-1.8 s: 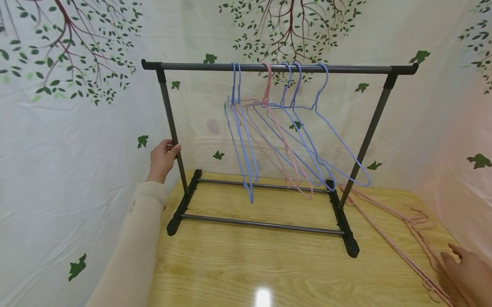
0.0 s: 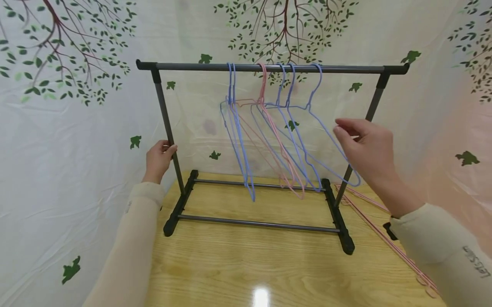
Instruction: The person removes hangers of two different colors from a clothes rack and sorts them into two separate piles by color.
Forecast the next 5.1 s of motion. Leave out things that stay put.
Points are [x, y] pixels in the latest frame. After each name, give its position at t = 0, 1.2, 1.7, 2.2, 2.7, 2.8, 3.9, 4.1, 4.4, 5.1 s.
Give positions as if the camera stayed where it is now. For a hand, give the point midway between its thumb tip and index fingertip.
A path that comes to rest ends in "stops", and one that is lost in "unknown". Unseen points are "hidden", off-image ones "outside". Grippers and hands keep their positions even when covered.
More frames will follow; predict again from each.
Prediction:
pink wire hanger: [275, 136] [273, 136] [274, 134] [273, 132] [277, 126] [278, 128] [281, 145] [288, 149] [294, 153] [318, 152]
right hand: [337, 125] [274, 142] [276, 140] [276, 139] [280, 140] [282, 141] [299, 171] [304, 179] [311, 185] [335, 192]

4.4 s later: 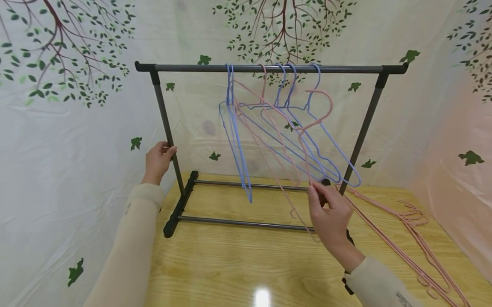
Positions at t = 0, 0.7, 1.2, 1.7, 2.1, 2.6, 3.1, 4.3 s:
pink wire hanger: [294, 153] [317, 151] [346, 135] [372, 113] [410, 113] [450, 113] [451, 172] [414, 241]
right hand: [310, 185] [335, 192] [358, 184] [393, 176] [426, 176] [469, 183] [464, 203] [439, 243]

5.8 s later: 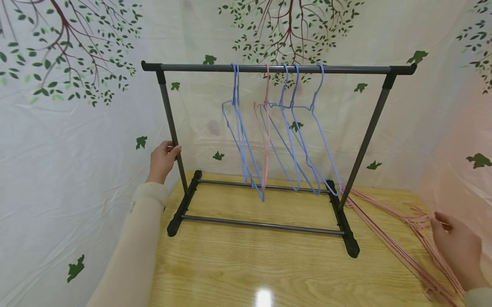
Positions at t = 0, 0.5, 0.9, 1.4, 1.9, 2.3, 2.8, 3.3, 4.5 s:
pink wire hanger: [265, 135] [265, 135] [265, 135] [265, 135] [265, 135] [265, 135] [267, 133] [270, 130] [275, 129]
right hand: [437, 216] [424, 174] [382, 136] [313, 118] [273, 126] [268, 134] [268, 138] [273, 135] [278, 137]

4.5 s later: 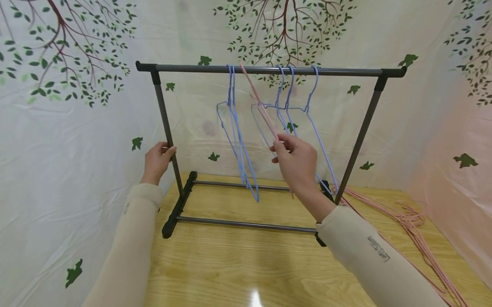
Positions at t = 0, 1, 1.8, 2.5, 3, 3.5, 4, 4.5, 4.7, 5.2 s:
pink wire hanger: [274, 132] [298, 140] [331, 142] [390, 133] [439, 130] [475, 142] [438, 207] [407, 234] [404, 236] [413, 228]
right hand: [274, 138] [313, 159] [353, 168] [399, 160] [441, 162] [469, 176] [436, 211] [406, 238] [406, 240] [419, 236]

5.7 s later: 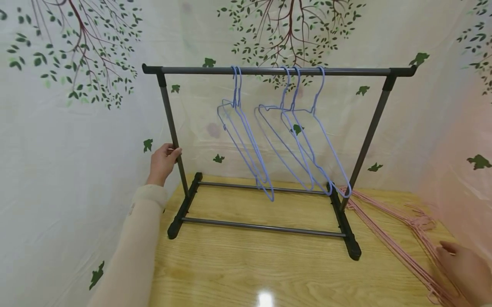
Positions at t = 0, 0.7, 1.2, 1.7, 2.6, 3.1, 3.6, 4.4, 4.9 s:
left hand: [180, 148] [180, 148] [179, 149] [178, 150] [172, 144] [204, 137] [242, 131] [258, 134] [253, 135]
right hand: [440, 247] [435, 228] [421, 200] [390, 154] [368, 134] stops

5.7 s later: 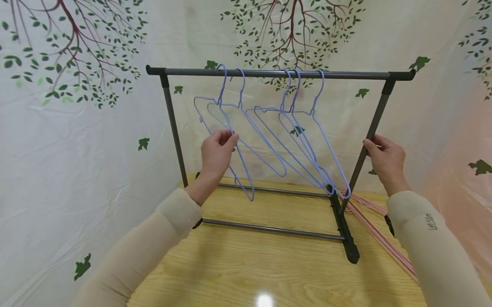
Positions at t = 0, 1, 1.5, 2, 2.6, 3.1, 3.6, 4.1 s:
blue wire hanger: [227, 136] [206, 141] [194, 150] [192, 157] [195, 179] [221, 191] [240, 211] [252, 230]
left hand: [238, 136] [214, 151] [197, 165] [176, 176] [176, 186] [193, 195] [210, 208] [218, 220]

